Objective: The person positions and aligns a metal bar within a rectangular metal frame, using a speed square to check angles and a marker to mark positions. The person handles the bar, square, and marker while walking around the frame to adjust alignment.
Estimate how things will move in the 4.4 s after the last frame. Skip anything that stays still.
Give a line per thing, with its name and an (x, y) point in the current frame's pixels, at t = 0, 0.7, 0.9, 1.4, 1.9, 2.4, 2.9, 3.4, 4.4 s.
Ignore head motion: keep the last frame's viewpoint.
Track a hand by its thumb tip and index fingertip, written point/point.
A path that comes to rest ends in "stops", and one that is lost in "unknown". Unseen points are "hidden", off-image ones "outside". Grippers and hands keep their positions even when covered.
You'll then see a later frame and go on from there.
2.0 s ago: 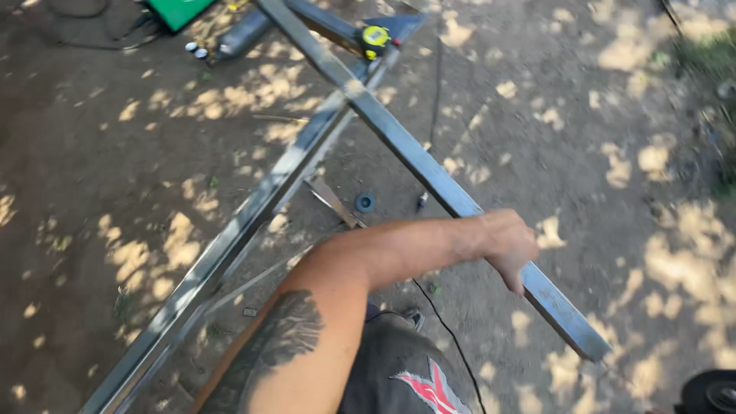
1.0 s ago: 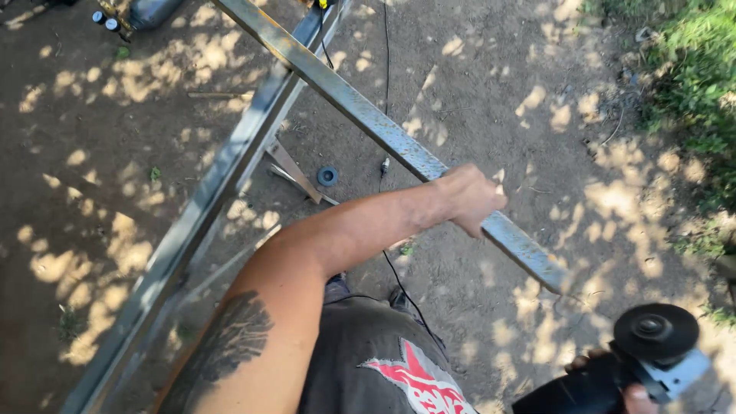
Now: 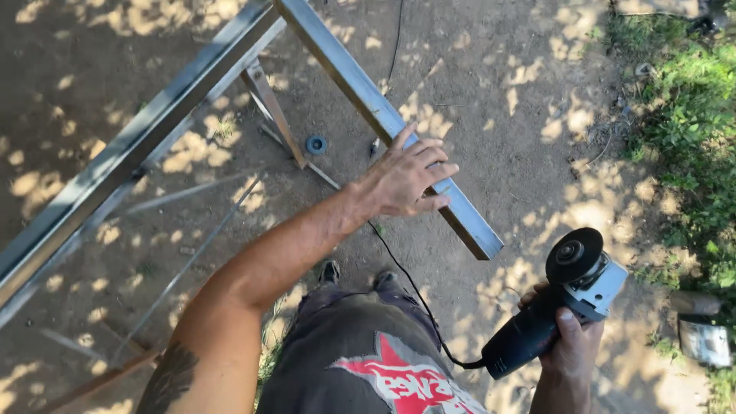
long square steel tube: (374, 109) (354, 117) stops
black corded angle grinder: (552, 305) (714, 223) outside outside outside outside outside outside outside
left hand: (446, 205)/(455, 168) (567, 205)/(537, 182) (679, 239)/(665, 190) (494, 152)/(489, 153) outside outside outside outside outside
right hand: (562, 312)/(558, 282) (729, 233)/(698, 199) outside outside outside outside outside outside outside

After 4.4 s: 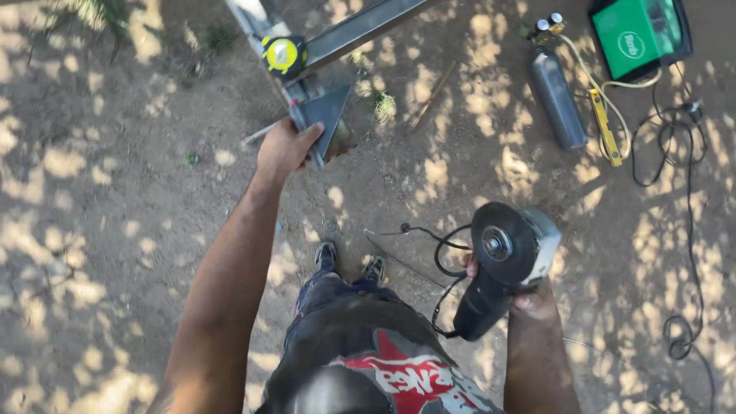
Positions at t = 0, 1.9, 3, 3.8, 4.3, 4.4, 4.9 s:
black corded angle grinder: (500, 270) outside outside outside outside outside outside
triangular speed square with red-capped marker: (322, 117) outside outside outside outside outside outside
left hand: (322, 130)/(306, 135) outside outside outside outside outside outside
right hand: (587, 321)/(558, 263) outside outside outside outside outside outside

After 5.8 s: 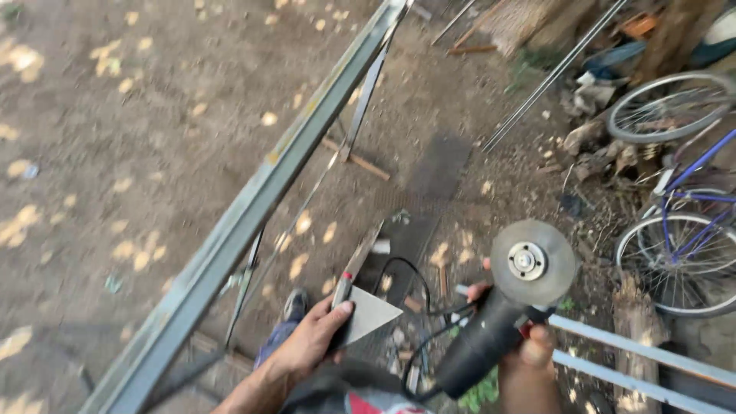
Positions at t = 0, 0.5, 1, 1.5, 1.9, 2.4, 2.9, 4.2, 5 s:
black corded angle grinder: (504, 310) (563, 139) (592, 31) outside outside outside outside outside outside
triangular speed square with red-capped marker: (362, 313) (469, 105) (463, 68) outside outside outside outside outside outside
left hand: (351, 305)/(352, 318) (462, 90)/(462, 111) (457, 61)/(449, 73) outside outside outside outside outside outside
right hand: (538, 332)/(510, 258) (590, 147)/(563, 120) (612, 31)/(571, 27) outside outside outside outside outside outside

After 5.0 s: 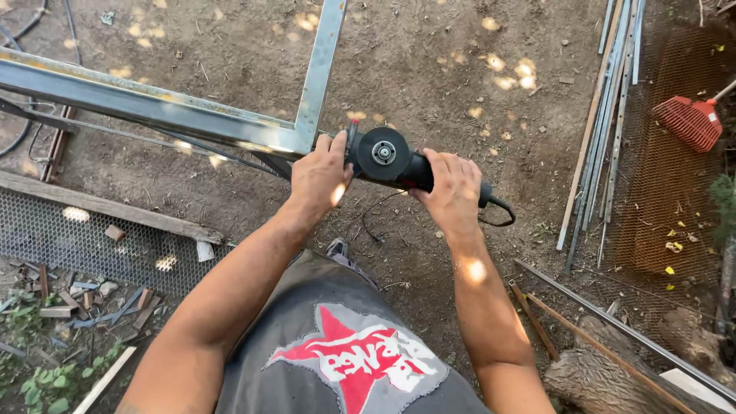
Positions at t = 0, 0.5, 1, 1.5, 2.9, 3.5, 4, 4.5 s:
left hand: (349, 168)/(342, 135) (325, 192)/(317, 167) (248, 232)/(249, 219) (33, 302)/(44, 285) outside outside outside outside
right hand: (410, 196)/(426, 153) (411, 193)/(437, 149) (253, 254)/(253, 250) (47, 310)/(45, 305) outside outside outside outside

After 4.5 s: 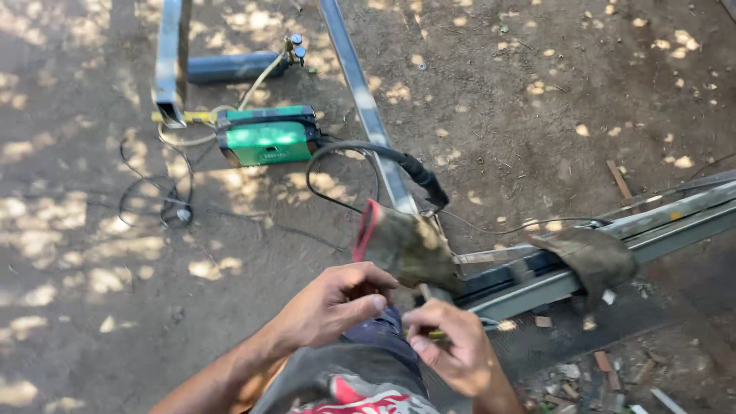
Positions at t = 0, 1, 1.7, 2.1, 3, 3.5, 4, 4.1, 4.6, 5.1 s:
long square steel tube: (173, 58) outside outside (314, 34) outside outside (420, 202) (439, 308) outside (668, 405)
left hand: (386, 300)/(397, 289) (194, 42)/(199, 53) (278, 17)/(301, 44) (315, 19)/(337, 40) outside outside (399, 49)/(418, 66) (420, 127)/(439, 143) (546, 309)/(545, 318) (694, 395)/(690, 394)
right hand: (417, 338)/(406, 322) (165, 86)/(196, 78) (280, 96)/(306, 78) (294, 57)/(349, 20) (374, 71)/(400, 69) (390, 161)/(456, 134) (430, 413)/(483, 412) outside outside outside

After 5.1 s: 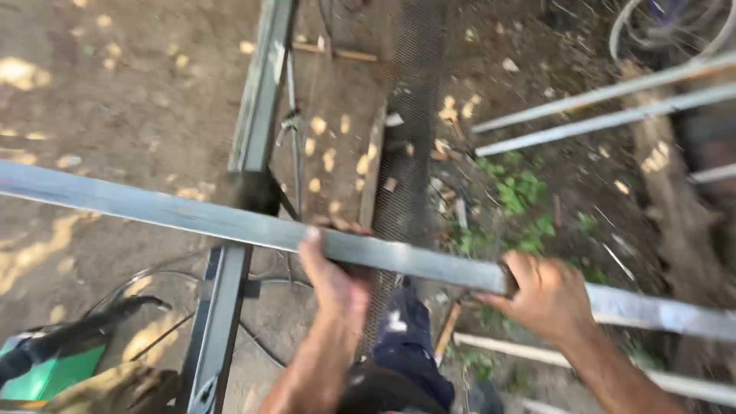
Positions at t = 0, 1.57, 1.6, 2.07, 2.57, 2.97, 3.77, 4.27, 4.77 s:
long square steel tube: (333, 245) outside outside outside outside outside outside outside outside
left hand: (319, 230)/(327, 225) outside outside outside outside outside outside outside outside

